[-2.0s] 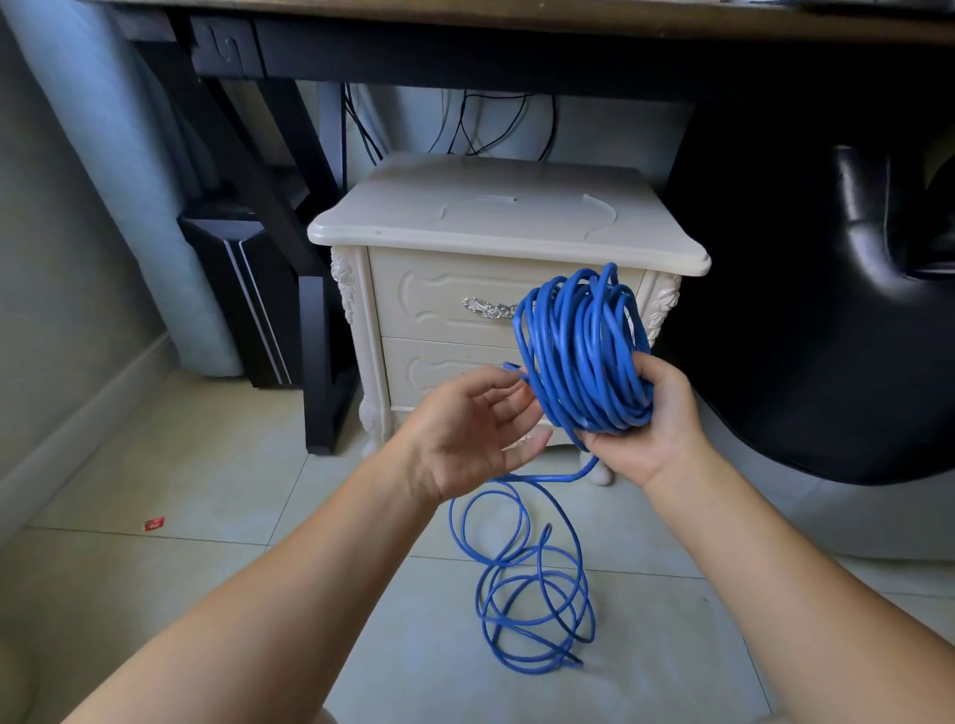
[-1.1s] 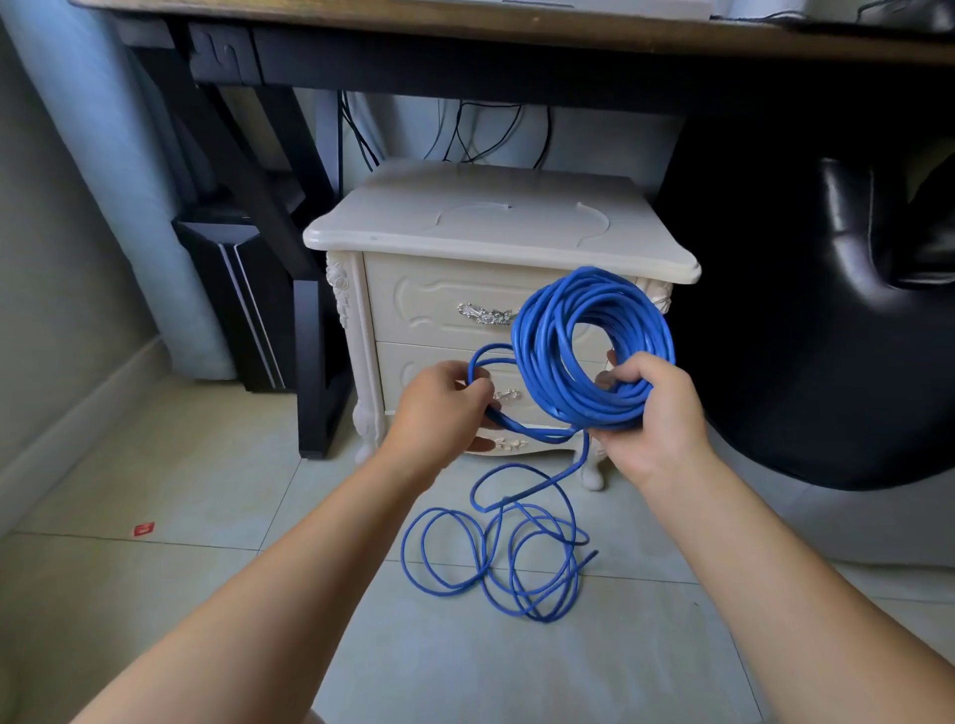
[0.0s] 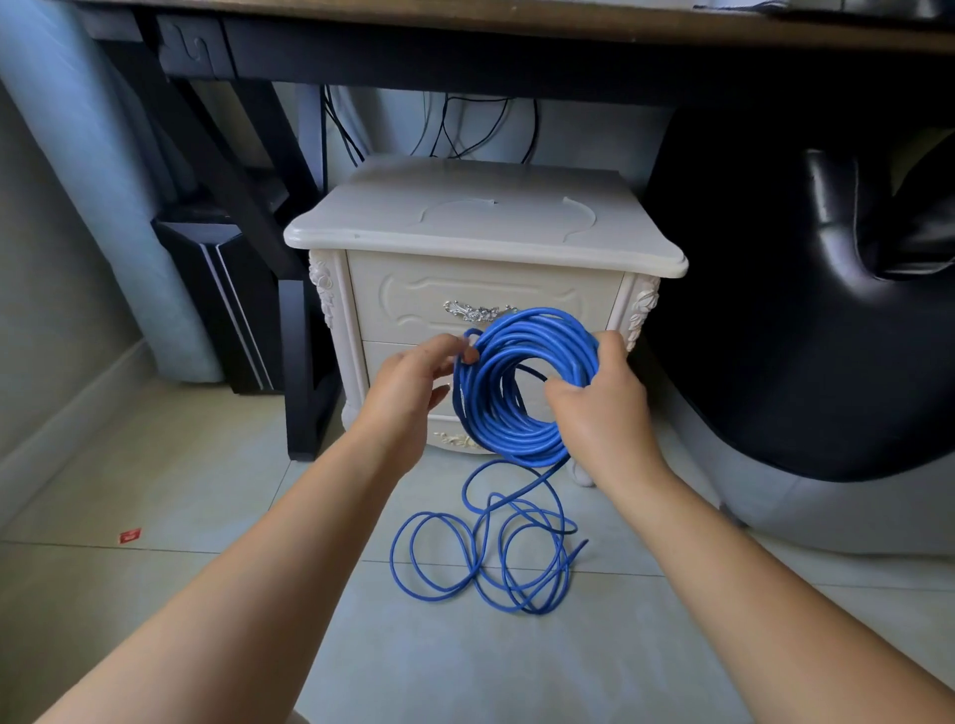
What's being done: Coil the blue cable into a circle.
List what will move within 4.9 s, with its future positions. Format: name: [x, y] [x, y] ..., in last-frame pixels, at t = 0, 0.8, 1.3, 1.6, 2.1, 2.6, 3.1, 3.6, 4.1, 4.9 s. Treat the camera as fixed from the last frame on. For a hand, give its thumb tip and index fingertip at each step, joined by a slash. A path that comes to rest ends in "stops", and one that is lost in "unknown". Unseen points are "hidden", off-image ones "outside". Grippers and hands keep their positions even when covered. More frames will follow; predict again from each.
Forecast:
blue cable: [528, 385] [560, 368] [542, 407] [522, 420] [516, 410] [435, 337] [462, 351] [486, 400] [481, 397] [541, 356]
left hand: [468, 346]/[478, 359] [522, 362]/[520, 343] [520, 422]/[514, 375] [506, 399]/[482, 391] [509, 397]/[486, 376] [415, 345]/[412, 328] [441, 362]/[438, 348] [462, 397]/[475, 360] [454, 389]/[464, 359] [552, 432]/[506, 372]
right hand: [555, 380]/[569, 354] [594, 377]/[589, 347] [567, 410]/[558, 367] [518, 383]/[533, 365] [553, 358]/[548, 397] [578, 391]/[578, 406] [560, 319]/[524, 317] [497, 422]/[505, 323] [501, 416]/[514, 352] [556, 377]/[563, 356]

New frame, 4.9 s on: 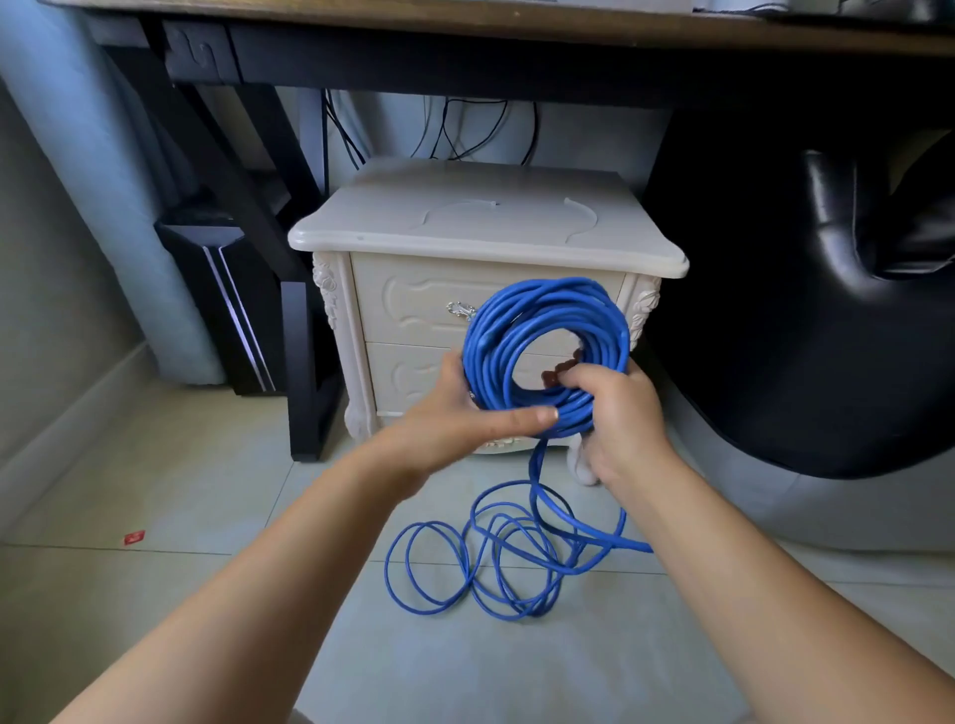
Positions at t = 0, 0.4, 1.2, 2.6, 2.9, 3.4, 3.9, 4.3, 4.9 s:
blue cable: [546, 357] [601, 325] [556, 384] [461, 388] [485, 423] [482, 409] [487, 362] [520, 389] [500, 414]
left hand: [558, 432]/[511, 372] [520, 470]/[570, 420] [520, 369]/[512, 314] [437, 378]/[455, 319] [458, 413]/[506, 350] [450, 393]/[491, 334] [466, 367]/[461, 327] [506, 380]/[489, 347] [477, 398]/[487, 378]
right hand: [560, 377]/[568, 356] [591, 360]/[597, 343] [582, 399]/[592, 375] [572, 369]/[600, 331] [483, 443]/[497, 329] [486, 403]/[507, 369] [499, 384]/[506, 368] [542, 384]/[549, 355] [505, 407]/[508, 364]

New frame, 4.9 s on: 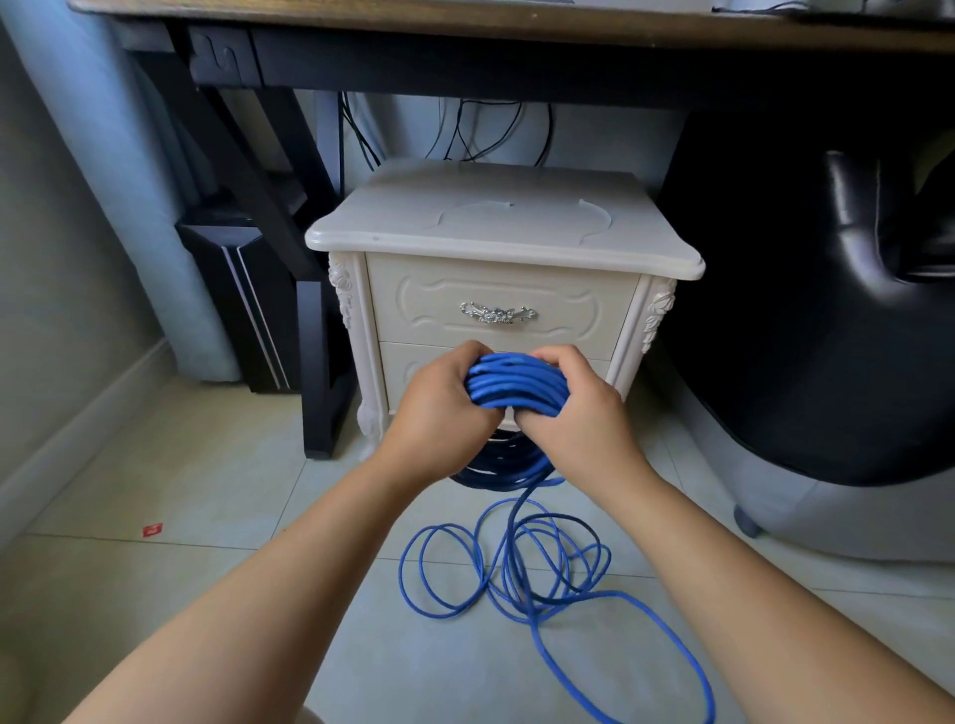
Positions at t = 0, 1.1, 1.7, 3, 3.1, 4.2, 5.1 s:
blue cable: [513, 415] [513, 423] [503, 410] [508, 416] [505, 407] [572, 341] [534, 420]
left hand: [490, 398]/[501, 378] [497, 418]/[511, 337] [476, 385]/[473, 369] [479, 394]/[503, 340] [474, 386]/[492, 332] [568, 483]/[577, 456] [504, 403]/[517, 343]
right hand: [517, 408]/[522, 365] [519, 425]/[513, 374] [510, 388]/[536, 346] [515, 409]/[527, 357] [513, 407]/[528, 366] [568, 371]/[572, 359] [559, 413]/[555, 383]

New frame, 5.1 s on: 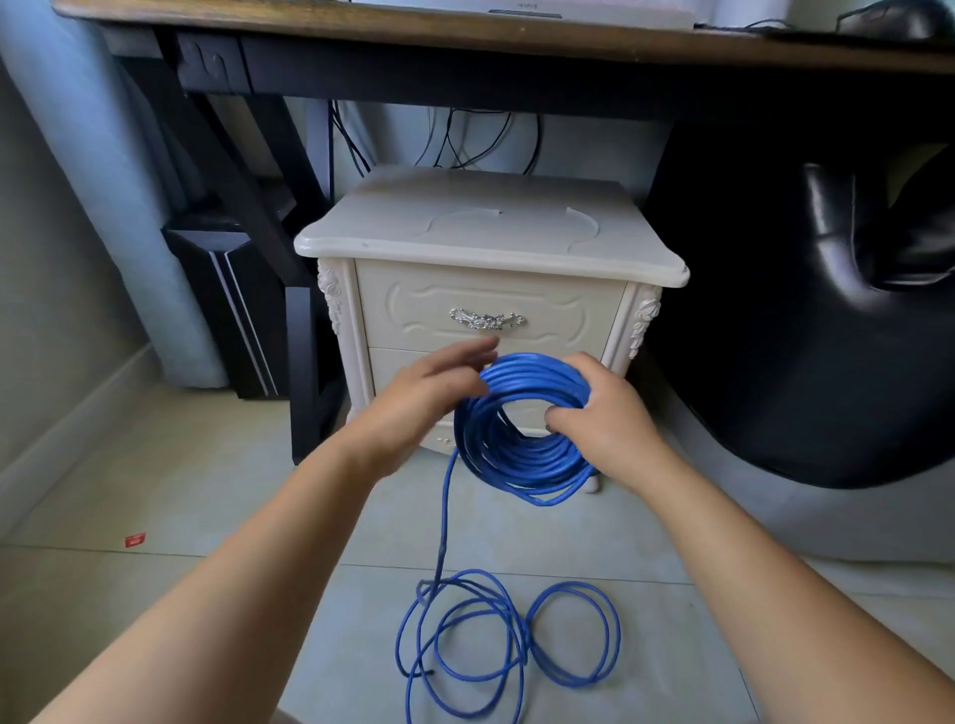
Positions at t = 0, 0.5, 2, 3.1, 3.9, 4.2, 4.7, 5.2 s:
blue cable: [522, 425] [513, 433] [505, 424] [516, 410] [504, 384] [508, 384] [507, 430] [506, 427]
left hand: [493, 409]/[506, 349] [501, 395]/[508, 371] [489, 396]/[511, 343] [510, 404]/[496, 321] [476, 383]/[470, 353] [490, 396]/[485, 389] [498, 415]/[502, 327] [483, 417]/[507, 379]
right hand: [547, 418]/[543, 388] [522, 421]/[525, 383] [497, 411]/[516, 366] [537, 407]/[536, 362] [514, 397]/[533, 359] [514, 394]/[530, 379] [529, 410]/[534, 385] [521, 403]/[529, 365]

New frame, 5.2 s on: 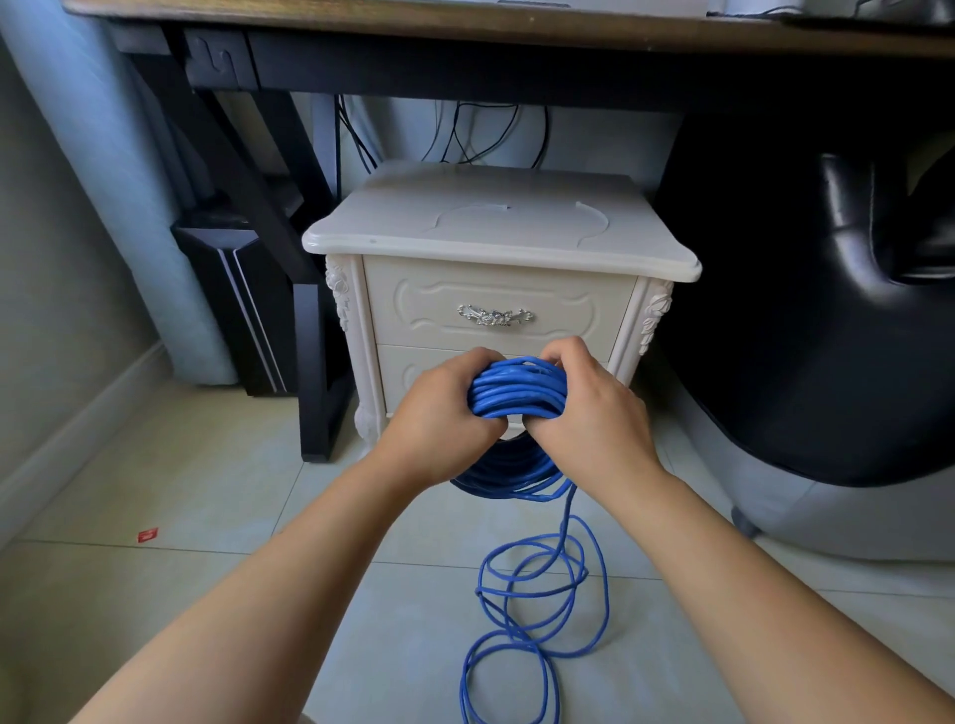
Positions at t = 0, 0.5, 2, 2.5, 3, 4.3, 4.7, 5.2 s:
blue cable: [516, 424] [512, 384] [514, 418] [512, 378] [535, 390] [518, 391] [525, 408] [524, 407]
left hand: [493, 414]/[517, 375] [480, 381]/[487, 330] [490, 409]/[500, 372] [483, 385]/[474, 364] [521, 403]/[493, 319] [498, 393]/[487, 372] [512, 412]/[504, 318] [492, 407]/[504, 372]
right hand: [531, 400]/[540, 361] [516, 380]/[536, 358] [520, 412]/[525, 355] [515, 393]/[530, 371] [554, 396]/[558, 352] [529, 403]/[544, 381] [545, 401]/[538, 352] [534, 394]/[533, 344]

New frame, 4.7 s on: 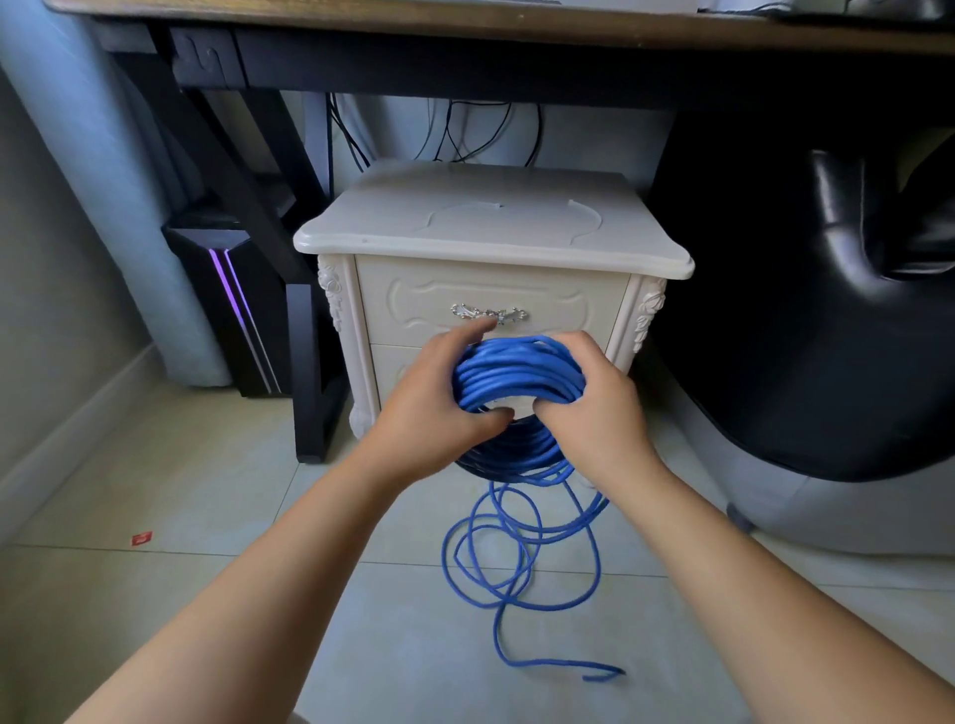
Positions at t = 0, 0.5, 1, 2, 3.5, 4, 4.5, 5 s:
blue cable: [518, 408] [517, 406] [493, 369] [507, 423] [508, 441] [505, 413] [507, 396] [523, 421]
left hand: [504, 412]/[495, 317] [485, 407]/[496, 371] [473, 390]/[465, 362] [482, 425]/[491, 386] [496, 440]/[505, 392] [480, 407]/[486, 362] [491, 399]/[475, 372] [512, 416]/[500, 344]
right hand: [538, 400]/[530, 351] [526, 394]/[525, 343] [503, 393]/[523, 358] [522, 422]/[511, 356] [532, 437]/[510, 388] [513, 397]/[522, 353] [524, 405]/[540, 380] [539, 417]/[532, 360]

